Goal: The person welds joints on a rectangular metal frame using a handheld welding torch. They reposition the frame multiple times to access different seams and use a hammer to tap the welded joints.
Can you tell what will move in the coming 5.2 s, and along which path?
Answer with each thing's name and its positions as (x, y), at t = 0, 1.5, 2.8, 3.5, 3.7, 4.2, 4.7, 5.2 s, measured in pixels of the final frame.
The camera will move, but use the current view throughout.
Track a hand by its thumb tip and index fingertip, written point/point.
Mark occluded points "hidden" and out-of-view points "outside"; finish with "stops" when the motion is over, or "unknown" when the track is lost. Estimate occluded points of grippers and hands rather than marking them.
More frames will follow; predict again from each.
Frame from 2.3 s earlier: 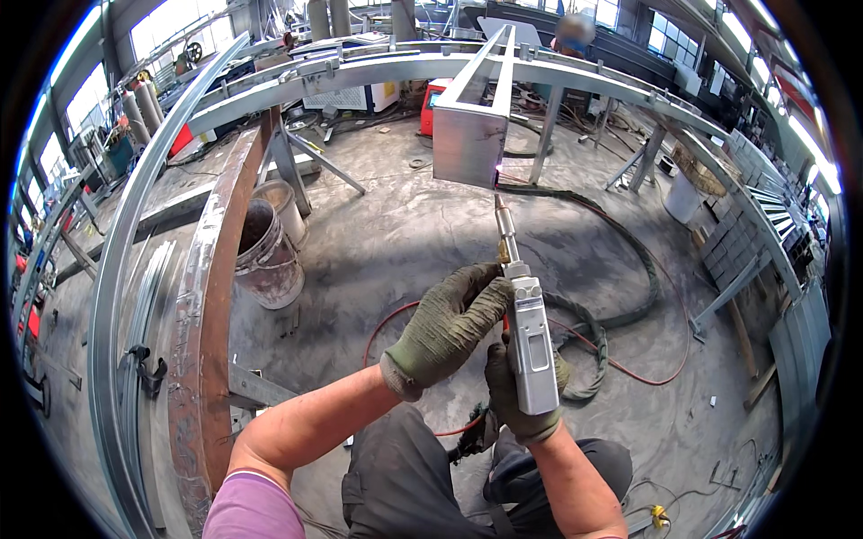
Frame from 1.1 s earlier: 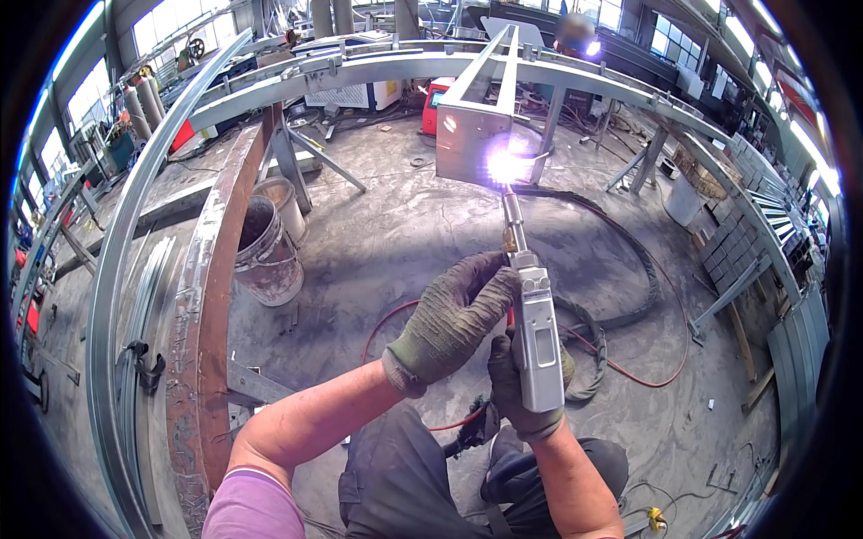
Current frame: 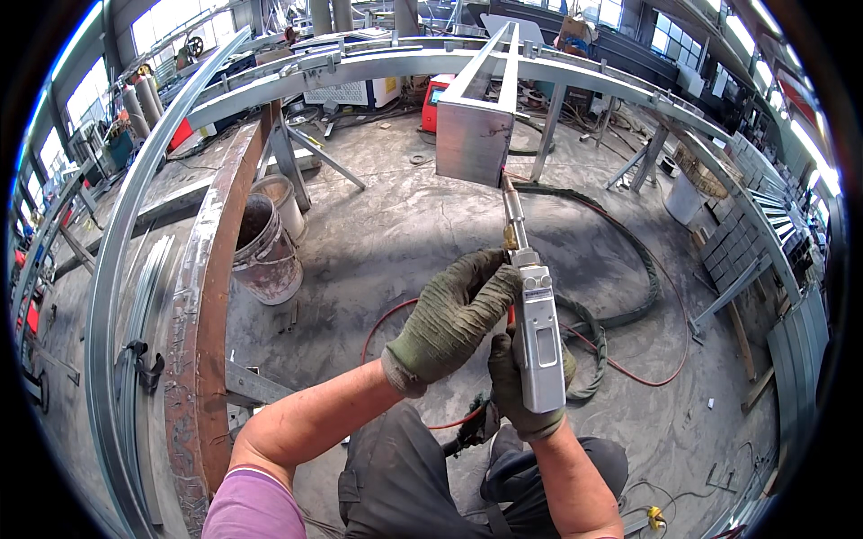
left hand: (514, 276)/(519, 261) (514, 273)/(520, 261) (516, 289)/(517, 273) (527, 295)/(524, 275) (524, 289)/(520, 269) (523, 282)/(518, 259) unknown

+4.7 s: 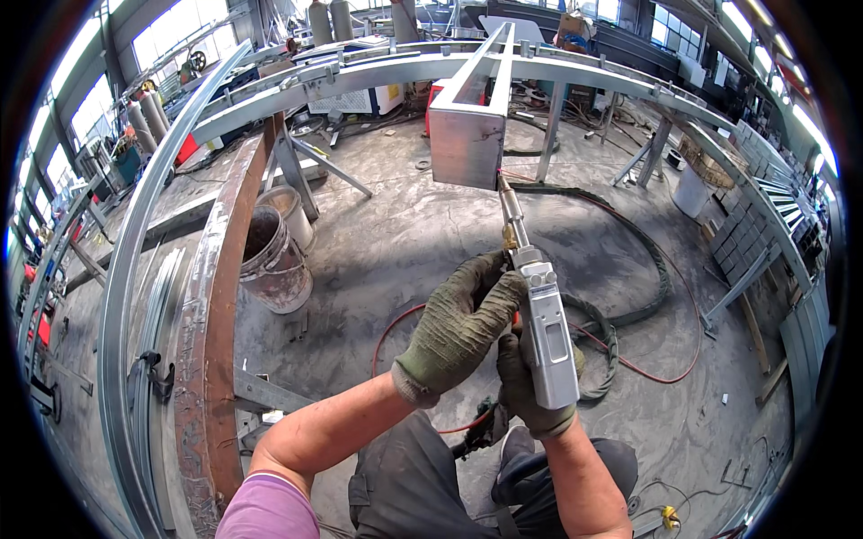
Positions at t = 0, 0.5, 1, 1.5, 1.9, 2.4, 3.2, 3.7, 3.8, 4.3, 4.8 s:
silver handheld welding torch: (542, 313) (544, 310) (540, 321) (551, 321) (550, 323) (539, 320) (532, 359) (528, 361) (521, 356) (425, 356) (323, 264)
right hand: (506, 343)/(509, 338) (507, 342)/(511, 338) (503, 349)/(507, 350) (509, 363)/(510, 348) (508, 368)/(517, 355) (505, 365)/(513, 350) (506, 396)/(512, 380) (501, 400)/(507, 384) (495, 396)/(501, 380) (414, 397)/(420, 381) (495, 382)/(496, 363)

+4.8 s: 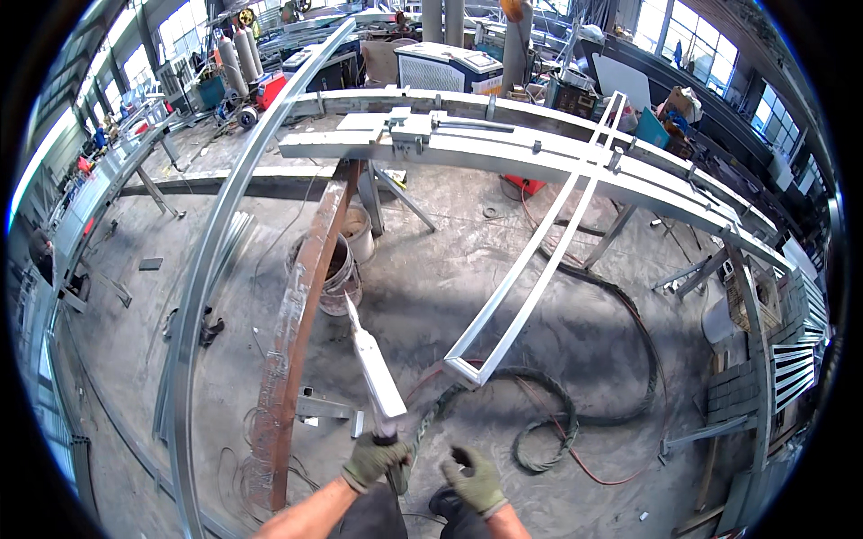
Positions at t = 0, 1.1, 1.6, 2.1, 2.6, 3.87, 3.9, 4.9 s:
silver handheld welding torch: (374, 371) (420, 195) (376, 230) (385, 227) (474, 234) (522, 261) stops
ball-peen hammer with metal handle: (471, 127) (471, 127) (472, 130) (495, 133) (616, 330) (482, 468) (490, 475) (457, 469)
left hand: (408, 445)/(405, 448) (425, 248)/(419, 251) (384, 250)/(379, 249) (387, 248)/(381, 256) (453, 289)/(449, 289) (499, 311)/(500, 314) (499, 311)/(500, 315) (505, 311)/(506, 322)
right hand: (443, 465)/(453, 451) (515, 186)/(522, 176) (464, 142)/(469, 131) (478, 135)/(484, 134) (629, 317)/(611, 328) (496, 441)/(480, 445) (500, 443)/(484, 446) (482, 448)/(469, 448)

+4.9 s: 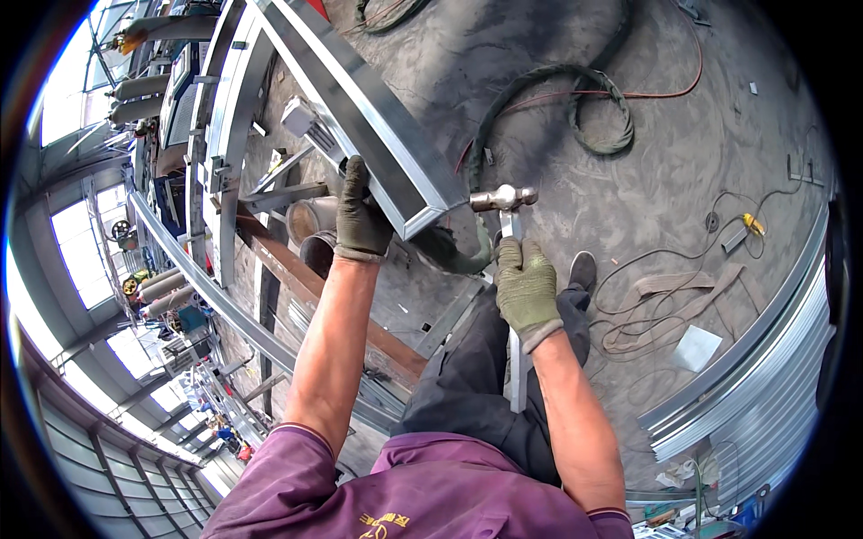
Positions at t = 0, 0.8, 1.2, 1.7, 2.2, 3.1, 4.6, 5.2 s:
silver handheld welding torch: (307, 125) (338, 152) (344, 315) (374, 394) (383, 363) (574, 267) (552, 214) (548, 207)
ball-peen hammer with metal handle: (515, 287) (600, 311) (480, 325) (327, 315) (316, 316) stops
left hand: (351, 164)/(380, 150) (394, 196)/(407, 193) (393, 333)/(406, 327) (409, 384)/(417, 378) (425, 370)/(421, 365) (583, 323)/(574, 292) (558, 250)/(512, 209) (554, 246)/(510, 205)
right hand: (516, 237)/(513, 245) (581, 269)/(583, 277) (467, 312)/(468, 287) (330, 317)/(323, 295) (351, 323)/(346, 308) (561, 306)/(559, 290) (538, 234)/(532, 218) (542, 224)/(531, 209)

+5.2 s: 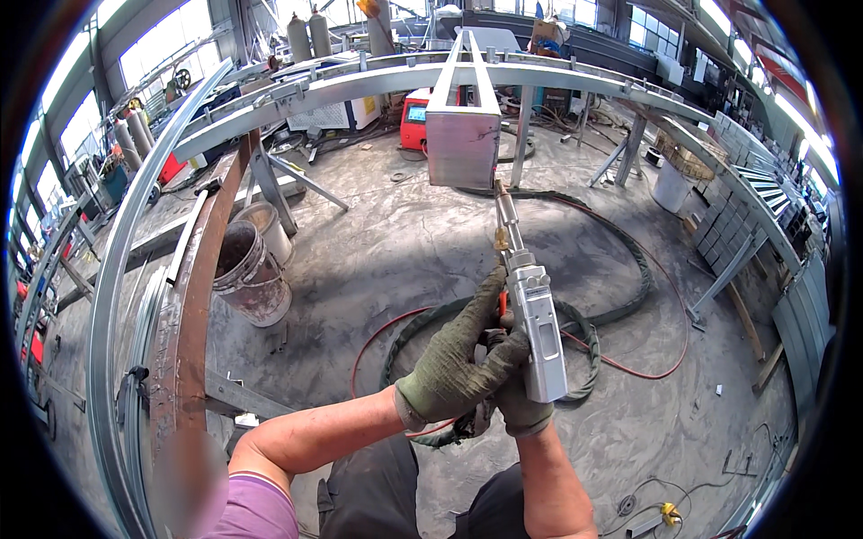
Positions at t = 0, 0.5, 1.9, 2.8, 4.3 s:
silver handheld welding torch: (535, 313) (535, 309) (534, 315) (532, 317) (519, 320)
right hand: (502, 348)/(502, 322) (495, 349)/(499, 322) (486, 351)/(495, 327) (481, 354)/(492, 338) (478, 355)/(485, 344)

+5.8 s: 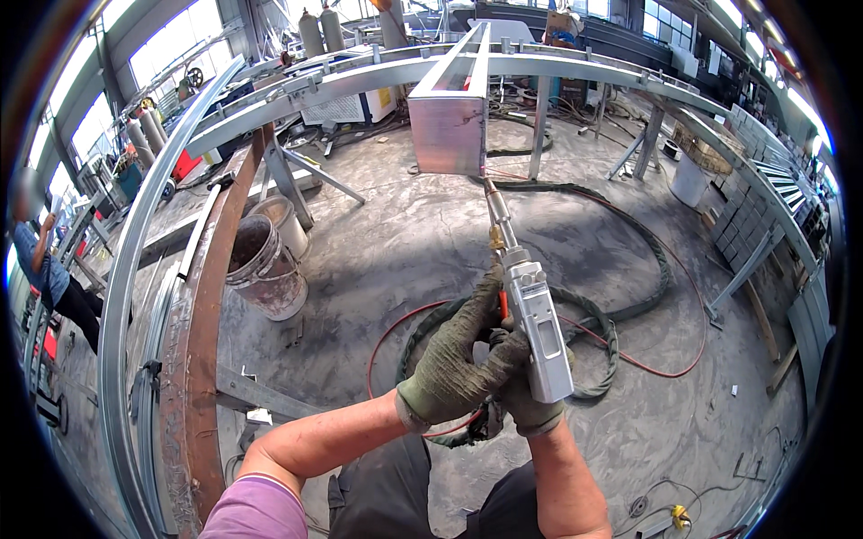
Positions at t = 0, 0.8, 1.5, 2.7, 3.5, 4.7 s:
silver handheld welding torch: (534, 313) (532, 310) (529, 310) (528, 317) (521, 311) (504, 308)
left hand: (522, 349)/(500, 268) (520, 344)/(499, 265) (517, 348)/(496, 266) (517, 353)/(492, 276) (511, 343)/(486, 270) (498, 326)/(482, 286)

